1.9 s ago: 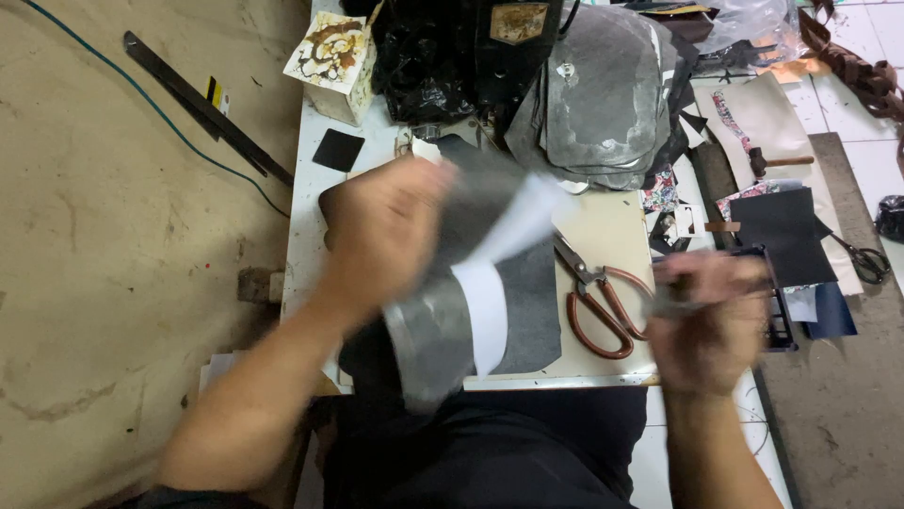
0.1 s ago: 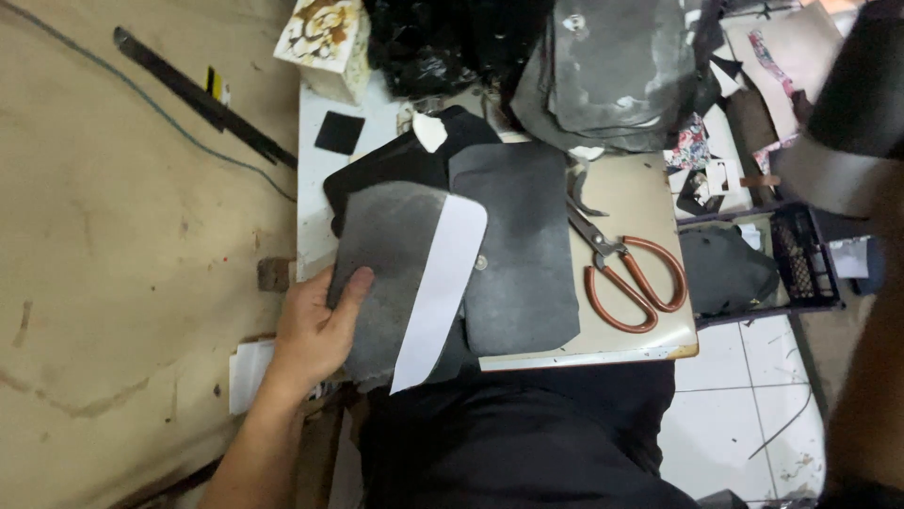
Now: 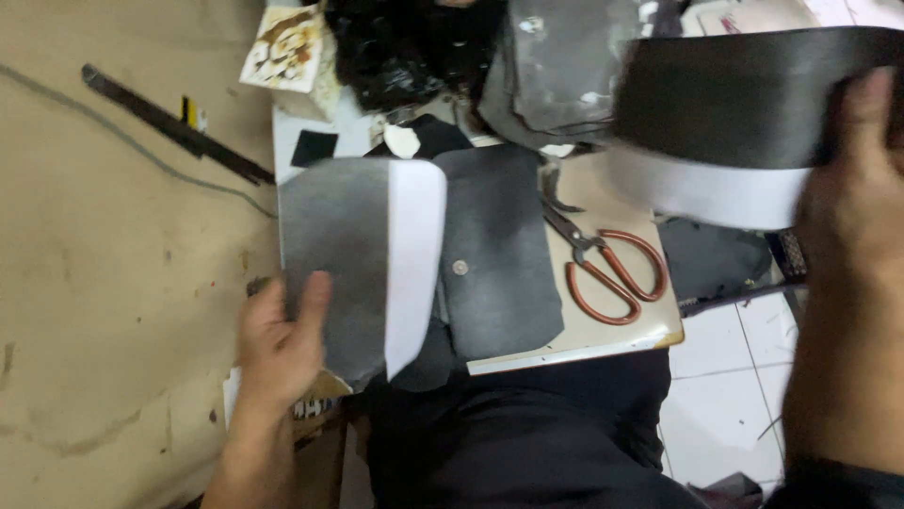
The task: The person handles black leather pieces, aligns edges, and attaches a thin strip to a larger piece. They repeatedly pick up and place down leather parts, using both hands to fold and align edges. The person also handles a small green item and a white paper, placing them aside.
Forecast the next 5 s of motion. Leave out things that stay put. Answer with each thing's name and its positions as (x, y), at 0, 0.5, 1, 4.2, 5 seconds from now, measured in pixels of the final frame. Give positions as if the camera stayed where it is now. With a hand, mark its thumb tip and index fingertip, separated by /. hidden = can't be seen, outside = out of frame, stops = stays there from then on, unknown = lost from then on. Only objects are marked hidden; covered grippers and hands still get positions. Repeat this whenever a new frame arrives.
grey leather panel with white band: (362, 269) (282, 236) (523, 181) hidden hidden
grey leather flap with snap backing: (749, 120) (491, 256) (483, 311) (402, 273) (437, 300)
green and white strip: (713, 191) (495, 295) (481, 321) (415, 219) (446, 248)
left hand: (320, 277)/(328, 263) (252, 291)/(233, 252) (463, 271)/(452, 225) (443, 308)/(414, 285) (462, 306)/(440, 319)
right hand: (876, 81)/(872, 47) (527, 229)/(519, 185) (570, 237)/(569, 192) (499, 281)/(497, 249) (479, 255)/(478, 257)

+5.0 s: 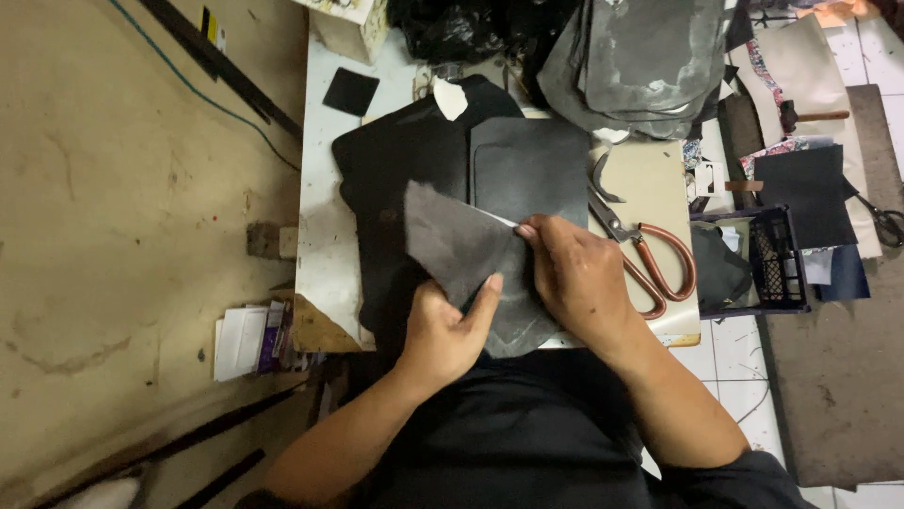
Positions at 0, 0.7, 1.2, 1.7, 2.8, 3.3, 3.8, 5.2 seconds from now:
grey leather flap with snap backing: (473, 269) (493, 300) (422, 253) (476, 271) (443, 254) (417, 211) (405, 214) (319, 241)
green and white strip: (492, 216) (475, 259) (427, 184) (531, 231) (558, 210) (691, 161) (623, 252) (769, 231)
left hand: (502, 278)/(472, 288) (484, 296)/(465, 284) (491, 287)/(471, 261) (481, 324)/(481, 331) (487, 293)/(491, 328) (426, 298)/(433, 346) (334, 347)/(384, 272) (311, 297)/(300, 280)
right hand: (524, 229)/(522, 231) (554, 239)/(549, 236) (521, 247)/(514, 241) (587, 214)/(591, 208) (571, 228)/(567, 239) (715, 163)/(626, 135) (498, 224)/(508, 196) (849, 219)/(791, 203)

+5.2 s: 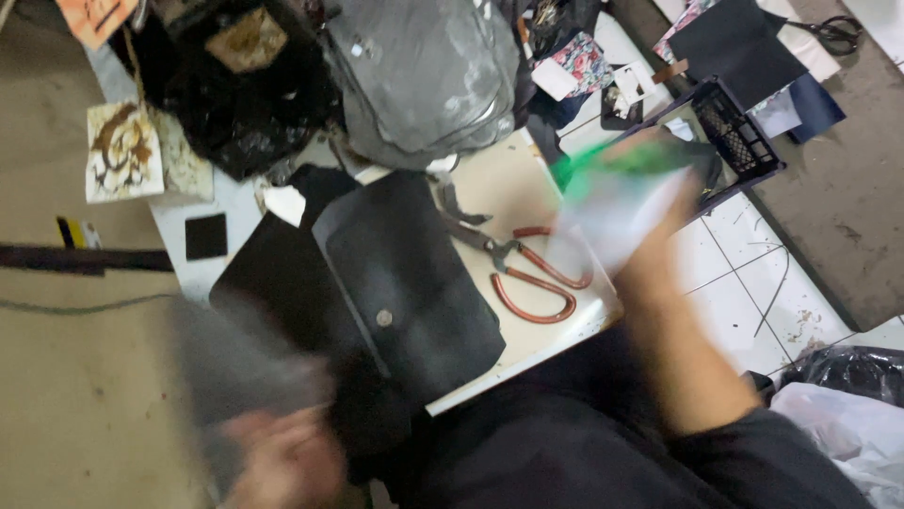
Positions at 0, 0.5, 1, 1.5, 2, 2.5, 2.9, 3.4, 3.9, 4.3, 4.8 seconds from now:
grey leather flap with snap backing: (247, 382) (324, 373) (417, 363) (559, 442) outside (416, 23) (413, 10) stops
green and white strip: (621, 191) (738, 164) (709, 183) (683, 200) (658, 215) stops
black leather flap with snap: (410, 290) (410, 290) (410, 290) (410, 290) (410, 290) (410, 290) (410, 290) (410, 228) (222, 200) (210, 193) (169, 186)
right hand: (672, 162)/(618, 164) (697, 182)/(697, 181) (631, 173)/(623, 142) (590, 402)/(583, 379) outside (463, 82)/(461, 41) (451, 429)/(395, 331) (526, 244)/(518, 253) (223, 114)/(305, 180) (241, 201)/(205, 115) (180, 218)/(153, 190)

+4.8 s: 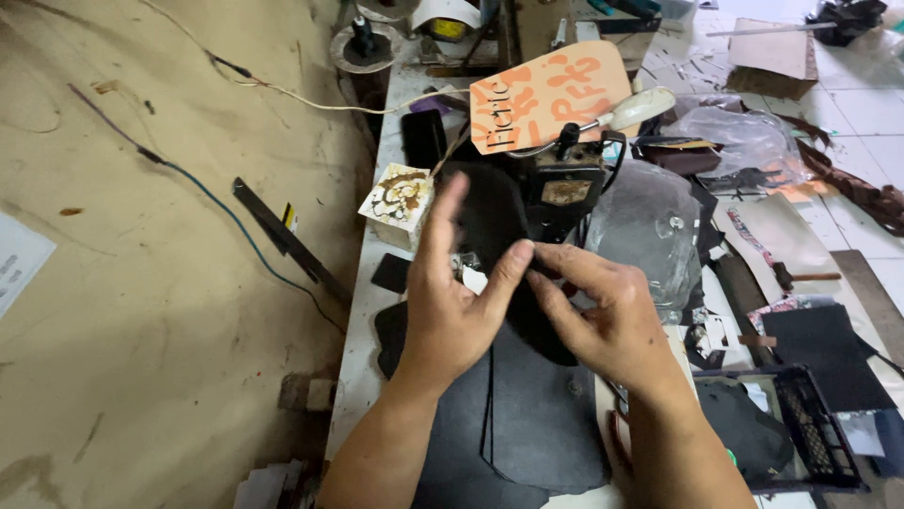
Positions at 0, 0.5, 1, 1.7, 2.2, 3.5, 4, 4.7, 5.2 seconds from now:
black leather flap with snap: (511, 254) (536, 266) (538, 272) (545, 261) (539, 267) (512, 245) (516, 228) (469, 220) (531, 274)
left hand: (519, 250)/(461, 180) (520, 263)/(527, 221) (539, 269)/(539, 227) (545, 280)/(548, 236) (540, 269)/(541, 258) (445, 281)/(450, 265) unknown
right hand: (534, 280)/(524, 256) (536, 286)/(535, 248) (552, 267)/(543, 249) (562, 254)/(557, 242) (556, 260)/(544, 261) (543, 294)/(539, 275) (528, 301)/(517, 278) (541, 279)/(534, 268) (547, 272)/(540, 265)

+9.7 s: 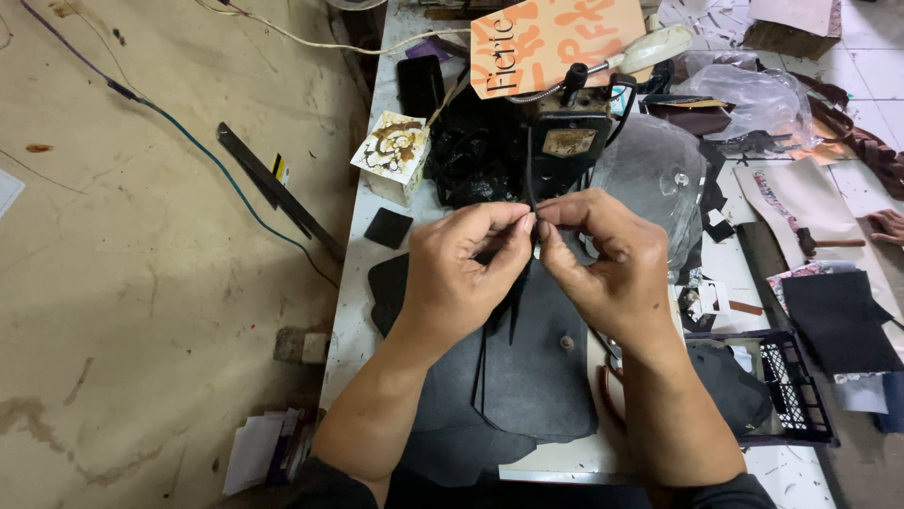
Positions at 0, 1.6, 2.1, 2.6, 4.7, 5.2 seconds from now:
black leather flap with snap: (533, 219) (570, 193) (572, 189) (547, 189) hidden hidden
right hand: (542, 219)/(537, 216) (522, 248)/(515, 235) (518, 232)/(502, 214) (549, 243)/(533, 233) unknown

